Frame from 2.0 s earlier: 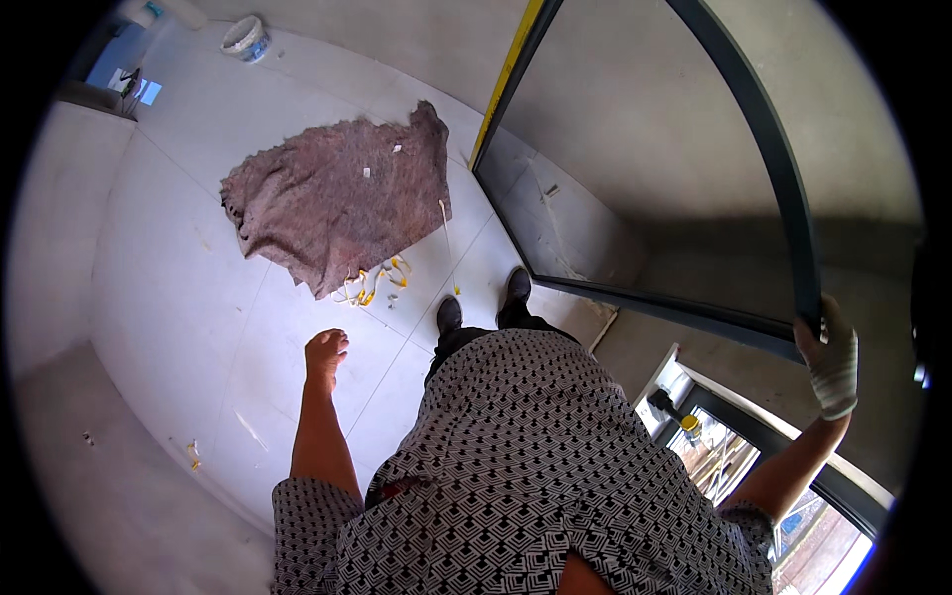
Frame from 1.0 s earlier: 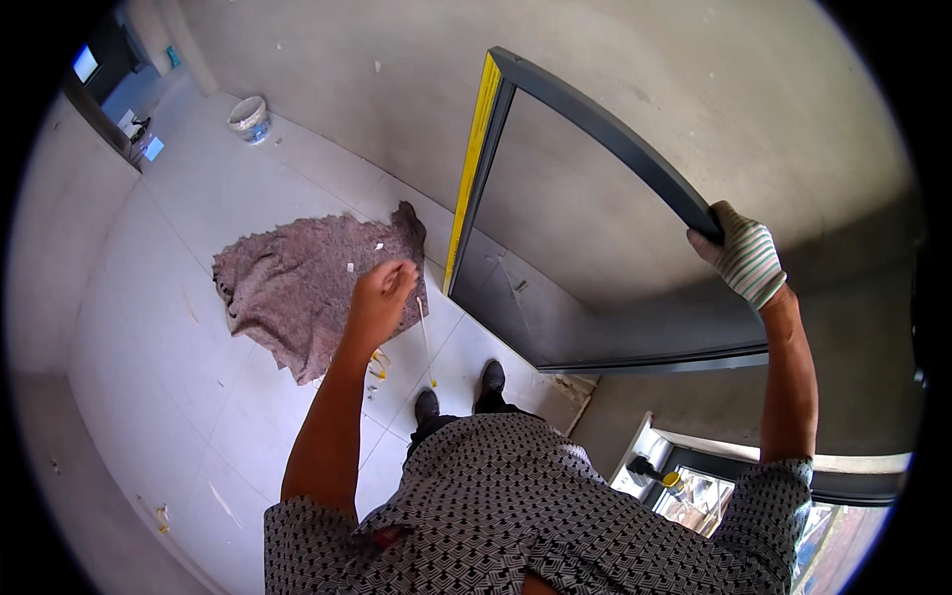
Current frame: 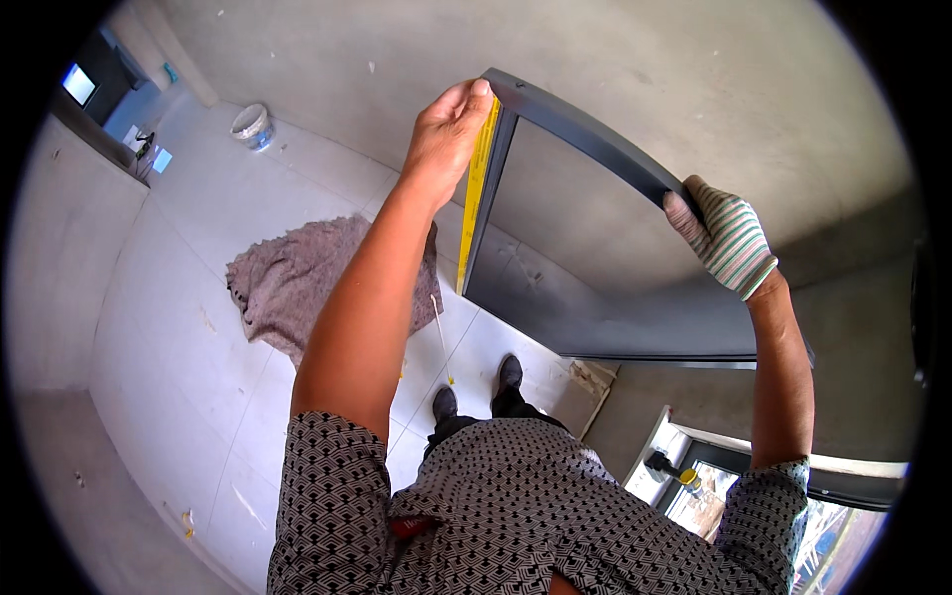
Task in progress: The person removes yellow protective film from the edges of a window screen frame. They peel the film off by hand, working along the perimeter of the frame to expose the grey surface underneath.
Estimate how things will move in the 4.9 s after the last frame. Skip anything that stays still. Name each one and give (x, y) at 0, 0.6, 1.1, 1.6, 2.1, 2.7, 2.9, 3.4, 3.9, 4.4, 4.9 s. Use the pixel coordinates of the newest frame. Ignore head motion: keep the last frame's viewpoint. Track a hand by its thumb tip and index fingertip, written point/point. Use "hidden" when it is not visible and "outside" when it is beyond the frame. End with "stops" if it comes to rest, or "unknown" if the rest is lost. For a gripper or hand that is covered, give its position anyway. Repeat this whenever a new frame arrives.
left hand: (485, 84)/(491, 87) (482, 82)/(492, 87) (482, 82)/(492, 82) (480, 81)/(491, 85) (482, 80)/(493, 83) (488, 92)/(496, 84) (490, 101)/(488, 80) (488, 84)/(493, 97) (483, 89)/(479, 99) (477, 93)/(486, 113) (494, 98)/(495, 106)
right hand: (667, 200)/(689, 198) (665, 200)/(686, 198) (667, 197)/(688, 195) (667, 197)/(688, 197) (666, 195)/(688, 197) (666, 197)/(688, 197) (666, 196)/(688, 190) (664, 199)/(686, 194) (664, 195)/(686, 188) (663, 192)/(687, 187) (665, 185)/(694, 167)

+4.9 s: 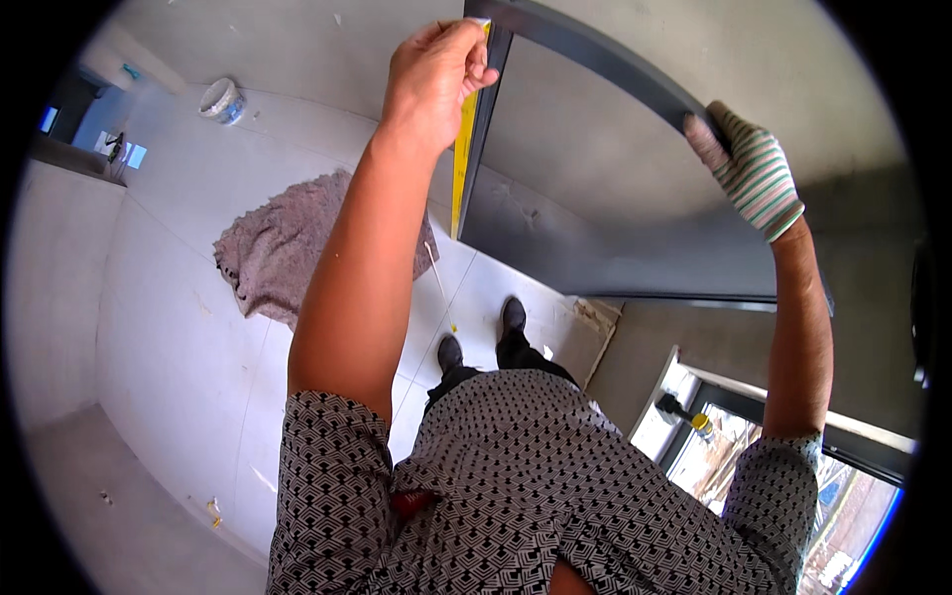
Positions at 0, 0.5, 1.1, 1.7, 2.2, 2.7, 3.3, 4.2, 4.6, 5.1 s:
grey window screen frame: (617, 178) (613, 186) (608, 191) (607, 195) (613, 196) (612, 199) (618, 211) (610, 223) (612, 247) (646, 272)
yellow protective film strip: (463, 141) (461, 164) (422, 297) (402, 380) (362, 492) (333, 465) (311, 406) (485, 321) stops
left hand: (482, 29)/(483, 38) (423, 246)/(426, 251) (369, 425)/(366, 434) (350, 531)/(354, 540) (337, 588)/(326, 590) (283, 480)/(287, 487) (219, 409)/(218, 416) (300, 278)/(294, 267) (436, 142)/(404, 101) (436, 63)/(415, 46)
right hand: (685, 126)/(711, 108) (690, 112)/(717, 96) (698, 103)/(717, 93) (708, 93)/(724, 84) (709, 92)/(725, 79) (703, 93)/(717, 83) (694, 95)/(709, 113) (677, 134)/(710, 131) (674, 162)/(707, 146) (700, 224)/(732, 197)

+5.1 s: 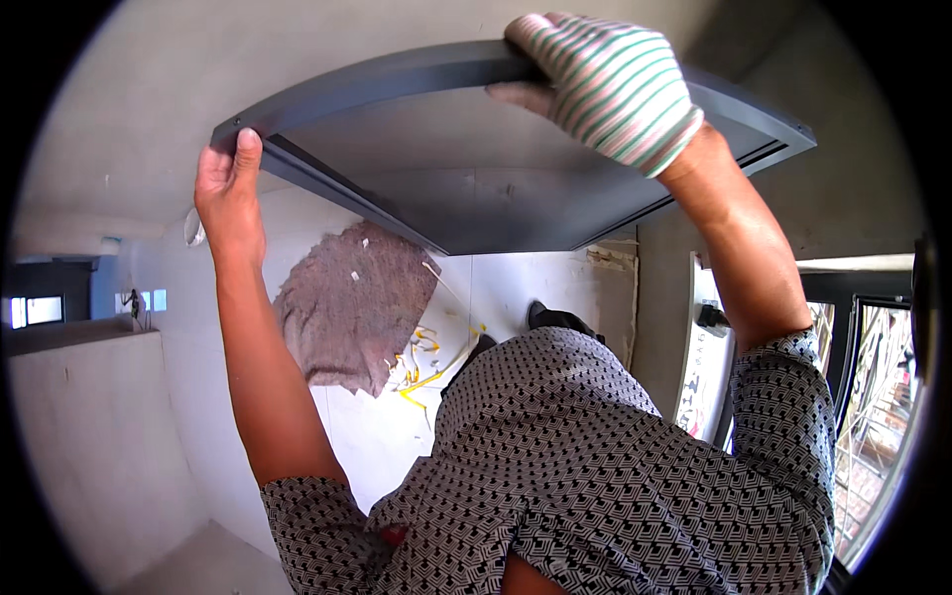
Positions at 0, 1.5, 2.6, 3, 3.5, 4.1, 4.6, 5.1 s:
grey window screen frame: (506, 164) (668, 182) (688, 236) (689, 243) (687, 247) (694, 242) stops
yellow protective film strip: hidden (710, 287) (717, 362) (717, 371) (717, 375) stops
left hand: (247, 129)/(244, 124) (725, 322)/(720, 230) (723, 375)/(700, 374) (719, 388)/(704, 379) (720, 390)/(701, 381) (721, 389)/(703, 381) (724, 386)/(702, 384) (723, 379)/(710, 385)
right hand: (507, 84)/(526, 40) (705, 99)/(710, 92) (718, 152)/(716, 151) (716, 153)/(716, 157) (724, 167)/(728, 173) (732, 153)/(728, 157) stops

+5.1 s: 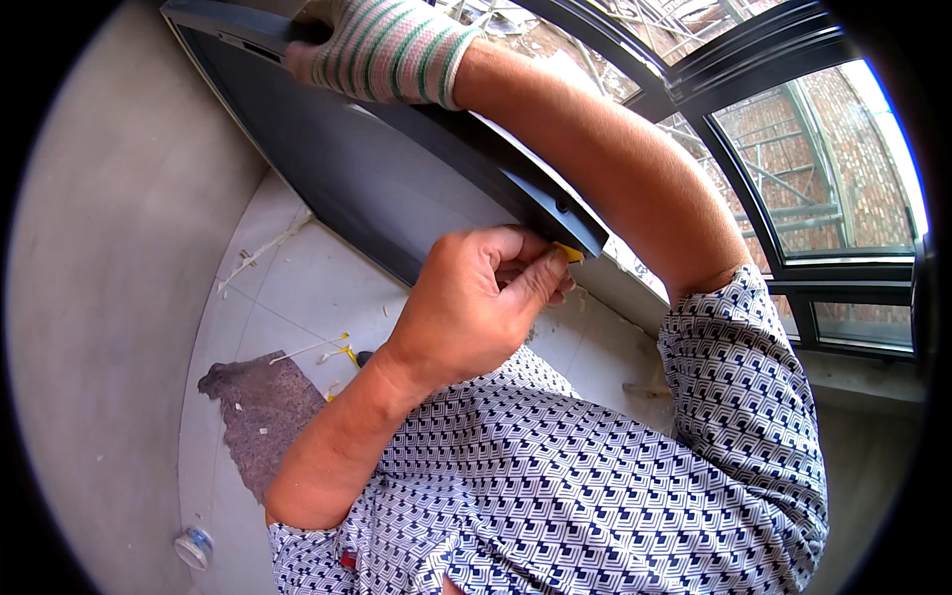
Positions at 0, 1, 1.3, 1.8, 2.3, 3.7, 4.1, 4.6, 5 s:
grey window screen frame: (379, 164) (389, 159) (395, 157) (363, 175) (401, 168) (367, 155) (333, 175) (340, 190) (337, 199)
yellow protective film strip: (570, 254) (547, 248) (536, 245) (416, 262) (398, 328) (235, 563) (250, 395) (231, 209) (218, 175)
yellow protective film strip: hidden hidden (241, 101) (239, 185) (264, 195) (205, 110) (146, 108) (154, 86) (187, 148)
left hand: (573, 261)/(565, 267) (537, 271)/(530, 278) (518, 278)/(517, 275) (502, 270)/(493, 267) (320, 415)/(314, 414) (228, 448)/(228, 450) (171, 332)/(176, 337) (148, 58)/(172, 54) outside
right hand: (304, 40)/(308, 45) (311, 43)/(316, 42) (359, 39)/(374, 37) (388, 39)/(408, 9) (445, 34)/(488, 2) (453, 53)/(469, 41) (436, 112)/(458, 80) (516, 164)/(539, 150) (366, 33)/(414, 37)

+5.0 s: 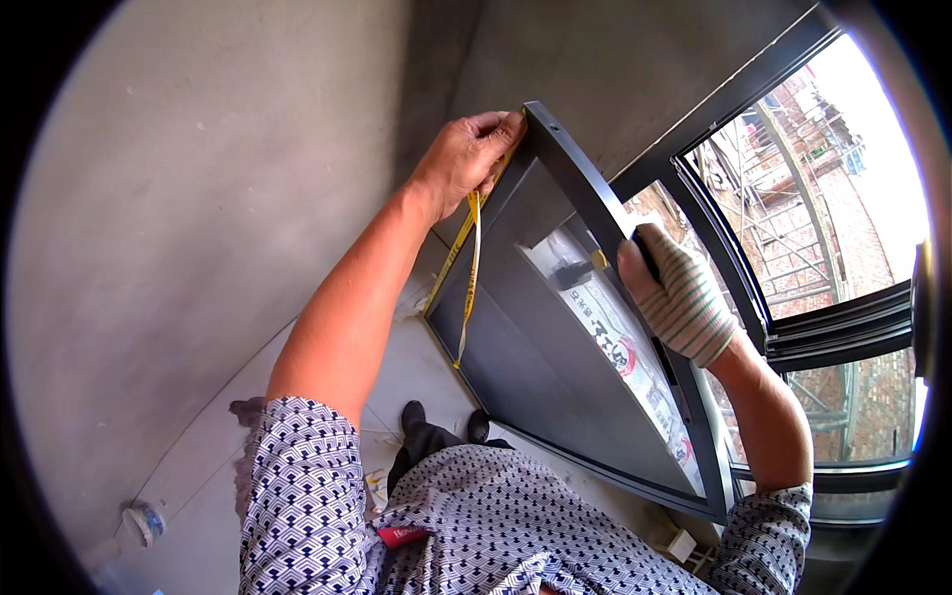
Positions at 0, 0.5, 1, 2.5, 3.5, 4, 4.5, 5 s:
grey window screen frame: (565, 335) (567, 331) (568, 330) (572, 332) (592, 337) (583, 339) (578, 335) (573, 335)
yellow protective film strip: (474, 275) (479, 274) (483, 277) (487, 278) (489, 278) (505, 271) (499, 271) (496, 270)
yellow protective film strip: (460, 241) (465, 238) (464, 243) (464, 243) (480, 234) (473, 245) (468, 247) (468, 238)
left hand: (526, 116)/(532, 141) (537, 113)/(538, 147) (541, 115)/(542, 149) (535, 114)/(541, 138) (535, 110)/(530, 135) (527, 131)/(518, 142) (498, 135)/(506, 159) (498, 161)/(497, 172)
right hand: (624, 255)/(633, 260) (636, 253)/(641, 270) (642, 260)/(647, 274) (639, 253)/(642, 268) (632, 256)/(636, 267) (632, 251)/(631, 262) (630, 250)/(631, 260) (638, 239)/(639, 256)

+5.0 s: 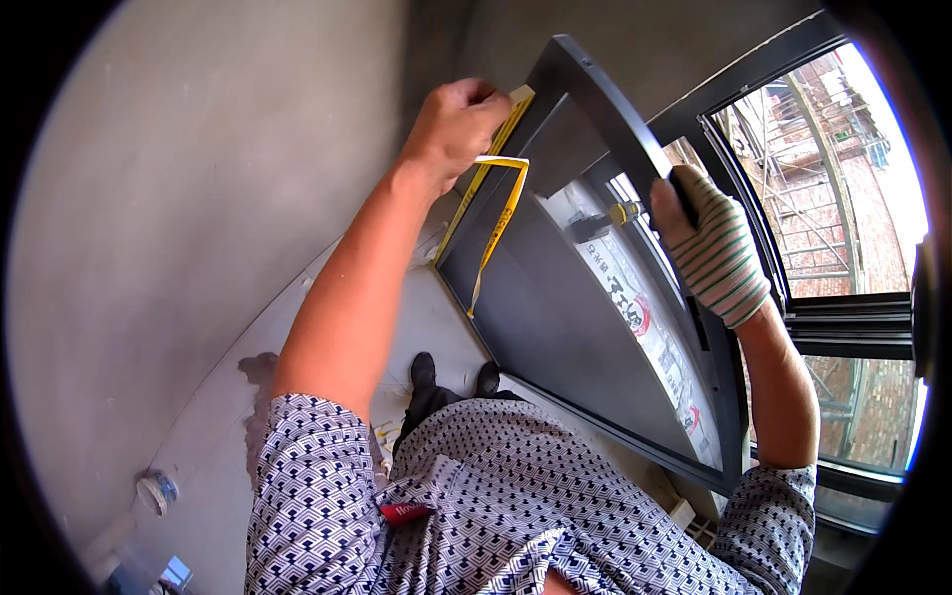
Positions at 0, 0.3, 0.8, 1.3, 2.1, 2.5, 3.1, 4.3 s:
grey window screen frame: (588, 283) (584, 279) (573, 283) (576, 291) (620, 276) (632, 277) (641, 291) (637, 286)
yellow protective film strip: (507, 213) (440, 257) (338, 410) (288, 445) (298, 441) (279, 446) (271, 430) hidden
yellow protective film strip: (478, 178) (450, 197) (332, 354) (152, 519) (252, 465) (370, 403) stops
left hand: (510, 100)/(508, 112) (344, 263)/(342, 271) (225, 467)/(223, 473) (186, 527)/(190, 540) (212, 519)/(214, 524) (197, 500)/(197, 505) (196, 460)/(197, 462) (620, 240)/(609, 208)
right hand: (658, 185)/(659, 204) (673, 187)/(670, 203) (698, 191)/(697, 206) (696, 184)/(695, 203) (666, 185)/(666, 189) (668, 179)/(670, 191) (710, 270)/(706, 282) (667, 276)/(667, 279)

